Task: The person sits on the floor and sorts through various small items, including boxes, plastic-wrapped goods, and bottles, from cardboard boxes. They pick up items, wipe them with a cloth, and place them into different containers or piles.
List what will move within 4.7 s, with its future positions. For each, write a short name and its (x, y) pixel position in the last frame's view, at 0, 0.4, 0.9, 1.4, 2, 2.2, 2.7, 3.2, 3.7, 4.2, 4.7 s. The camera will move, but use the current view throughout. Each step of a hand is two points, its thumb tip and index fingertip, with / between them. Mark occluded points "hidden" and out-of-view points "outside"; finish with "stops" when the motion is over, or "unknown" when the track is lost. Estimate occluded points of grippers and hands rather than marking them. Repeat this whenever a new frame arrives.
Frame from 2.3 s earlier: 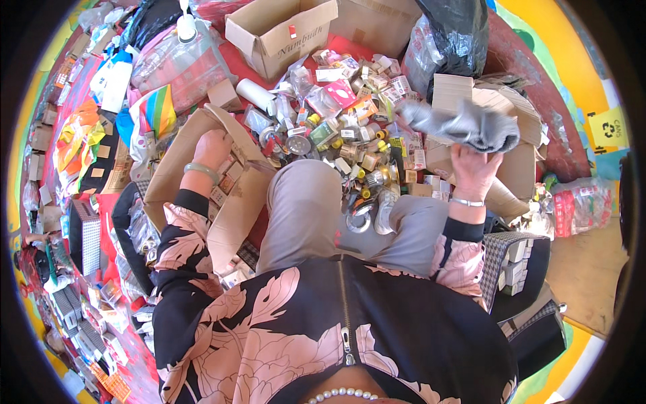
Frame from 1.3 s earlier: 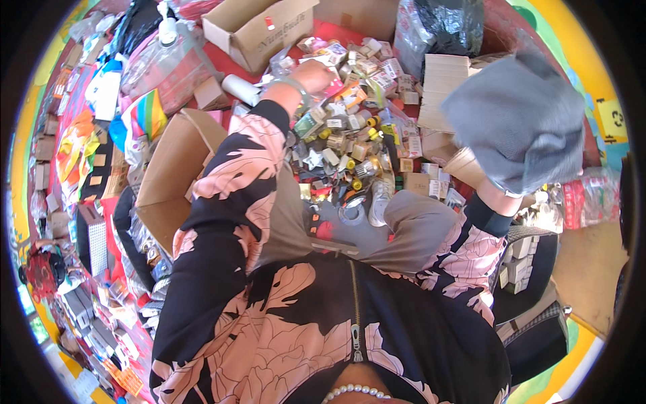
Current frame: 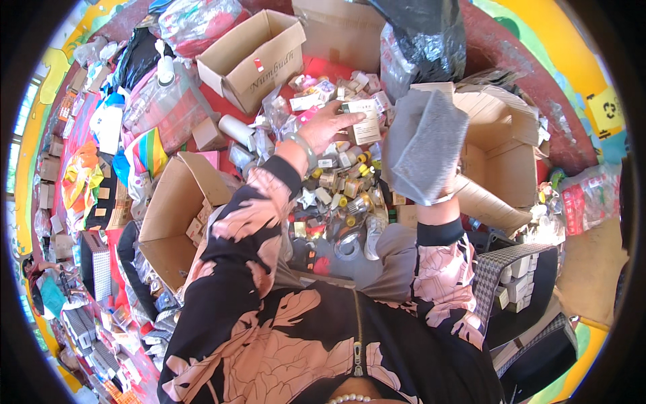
gray cloth: (426, 144) (358, 117) (352, 145) (394, 118) (342, 127) (362, 120) (359, 134) (393, 140) (355, 119) (365, 114) (386, 141)
green and white small box: (364, 121) (329, 119) (333, 117) (360, 122) (364, 147) (366, 155) (362, 150) (361, 144) (349, 126) (350, 125) (349, 111)
left hand: (358, 117)/(354, 111) (337, 132)/(335, 116) (331, 109)/(348, 109) (365, 132)/(358, 112) (346, 120)/(359, 115) (366, 133)/(367, 122) (374, 165)/(363, 128) (356, 138)/(350, 101) (336, 113)/(355, 115) (347, 120)/(362, 118) (324, 111)/(352, 102)
right hand: (450, 139)/(427, 123) (349, 118)/(356, 127) (381, 104)/(352, 107) (391, 106)/(389, 120) (366, 119)/(364, 96) (396, 112)/(380, 105) (375, 121)/(367, 111) (408, 111)/(388, 108) (372, 112)/(372, 99) (383, 109)/(381, 96) (407, 114)/(397, 111)

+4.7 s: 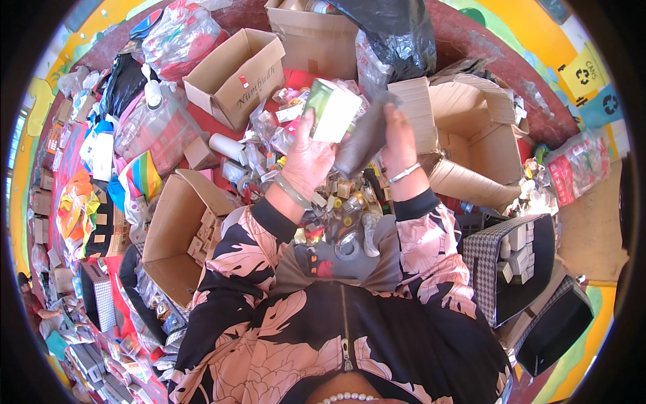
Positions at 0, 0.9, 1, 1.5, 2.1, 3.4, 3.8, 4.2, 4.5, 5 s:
gray cloth: (367, 136) (413, 223) (380, 210) (303, 189) (306, 200) (309, 206) stops
green and white small box: (331, 111) (509, 219) (525, 239) (508, 284) (483, 279) (483, 279) (483, 279) (478, 278) (493, 260) (499, 248)
green and white small box: (504, 272) (504, 272) (504, 272) (504, 272) (502, 267) (506, 232) (511, 239) stops
left hand: (310, 112)/(332, 102) (401, 201)/(408, 192) (357, 178)/(370, 180) (278, 151)/(294, 155) (286, 160)/(297, 165) (297, 172)/(305, 178) stops
right hand: (383, 108)/(374, 107) (519, 248)/(524, 222) (532, 257)/(537, 242) (517, 282)/(519, 280) (499, 270)/(504, 272) (497, 230)/(507, 228) (497, 251)/(502, 254) (484, 269)/(487, 268) (493, 253)/(501, 245) (497, 246)/(512, 232)

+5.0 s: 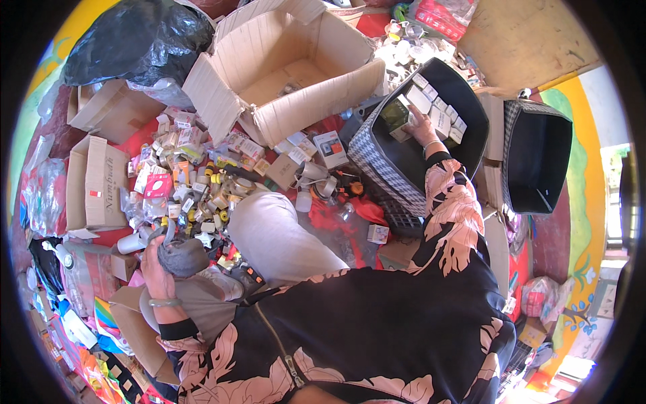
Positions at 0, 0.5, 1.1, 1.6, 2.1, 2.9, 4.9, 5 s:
gray cloth: (183, 256) (181, 257) (184, 254) (183, 260) (183, 257) (182, 263) (190, 265) (188, 269)
left hand: (151, 242)/(160, 238) (152, 244)/(161, 239) (154, 242)/(164, 238) (155, 243)/(165, 240) (154, 243)/(163, 239) (160, 243)/(169, 238) (175, 276)/(172, 262) (177, 286)/(172, 273)
right hand: (403, 129)/(409, 104) (398, 125)/(416, 104) (398, 117)/(411, 104) (399, 122)/(410, 107) (409, 131)/(422, 108) (407, 116)/(419, 101) (200, 254)/(196, 249) (206, 245)/(197, 243)

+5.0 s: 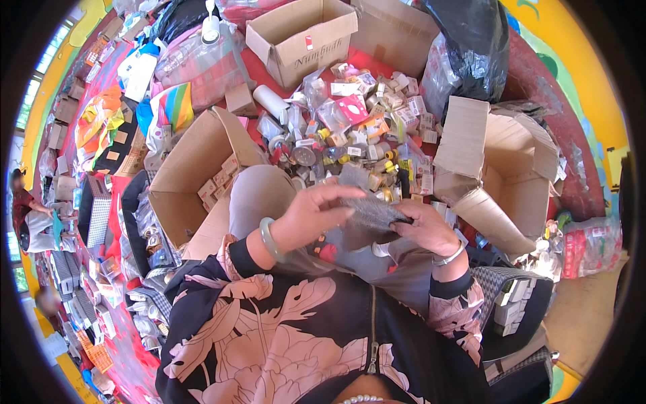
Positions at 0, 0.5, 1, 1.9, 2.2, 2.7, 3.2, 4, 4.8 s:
gray cloth: (367, 217) (448, 190) (478, 203) (492, 238) (493, 235) (478, 242) (477, 245) (465, 178) (392, 157)
green and white small box: (345, 89) (345, 89) (345, 89) (345, 89) (345, 89) (345, 89) (348, 88) (439, 149) (376, 161)
left hand: (351, 217)/(363, 207) (402, 283)/(419, 277) (353, 135)/(351, 131) (344, 190)/(352, 178) (336, 185)/(341, 172) (346, 101)/(335, 94) (356, 99)/(341, 86) (423, 174)/(438, 120) (373, 181)/(372, 133)
right hand: (396, 223)/(390, 211) (478, 241)/(467, 230) (476, 224)/(473, 220) (482, 260)/(480, 256) (481, 254)/(480, 250) (419, 255)/(416, 249) (427, 244)/(426, 239) (448, 166)/(453, 139) (408, 144)/(398, 133)

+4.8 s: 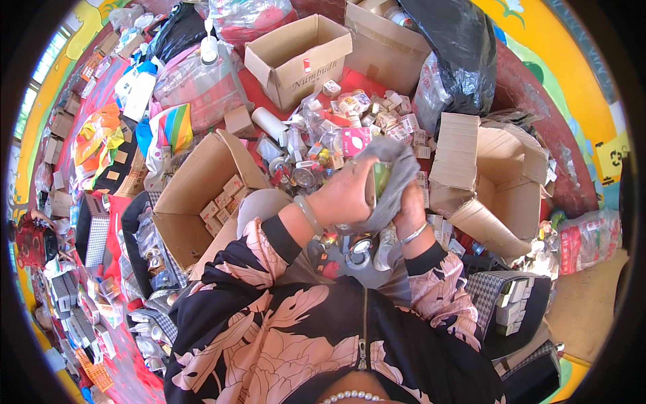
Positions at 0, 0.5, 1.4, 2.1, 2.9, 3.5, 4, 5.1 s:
gray cloth: (392, 177) (389, 159) (391, 162) (414, 145) (428, 159) (416, 167) (384, 205) (366, 198)
green and white small box: (378, 182) (367, 150) (371, 162) (378, 159) (380, 168) (396, 180) (385, 171) (497, 311)
left hand: (376, 201)/(374, 157) (360, 142)/(384, 145) (370, 152)/(397, 154) (376, 151)/(390, 140) (380, 181)/(387, 133) (396, 197)/(398, 151) (378, 168)/(396, 166) (347, 155)/(368, 161)
right hand: (406, 164)/(396, 154) (387, 171)/(405, 134) (404, 168)/(403, 142) (409, 166)/(409, 143) (444, 156)/(427, 139) (430, 153)/(420, 143) (387, 193)/(387, 174) (494, 310)/(504, 312)

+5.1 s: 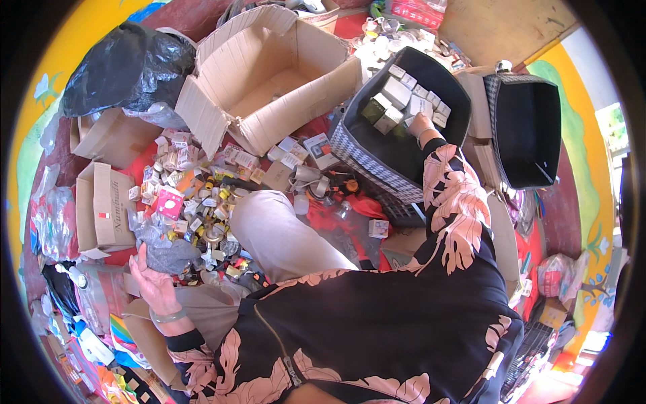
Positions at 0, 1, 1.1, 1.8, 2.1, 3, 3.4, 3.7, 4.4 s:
gray cloth: (172, 255) (171, 267) (167, 266) (135, 254) (128, 259) (156, 261) (160, 261) (168, 263) (167, 286)
item in clear plastic bag: hidden hidden hidden (232, 172) (224, 169) (156, 203) (148, 233) (152, 232) (216, 211)
left hand: (131, 262)/(143, 243) (140, 271)/(151, 257) (134, 268)/(145, 253) (110, 262)/(115, 247) (107, 271)/(112, 255) (128, 240)/(146, 235) (142, 243)/(150, 230) (155, 243)/(159, 240) (199, 268)/(192, 268)
right hand: (405, 128)/(416, 116) (407, 100)/(408, 96) (386, 84)/(386, 81) (244, 182)/(245, 170) (232, 184)/(236, 175) (178, 195)/(162, 194) (174, 219)/(156, 224) (176, 240)/(154, 203) (220, 199)/(220, 193)

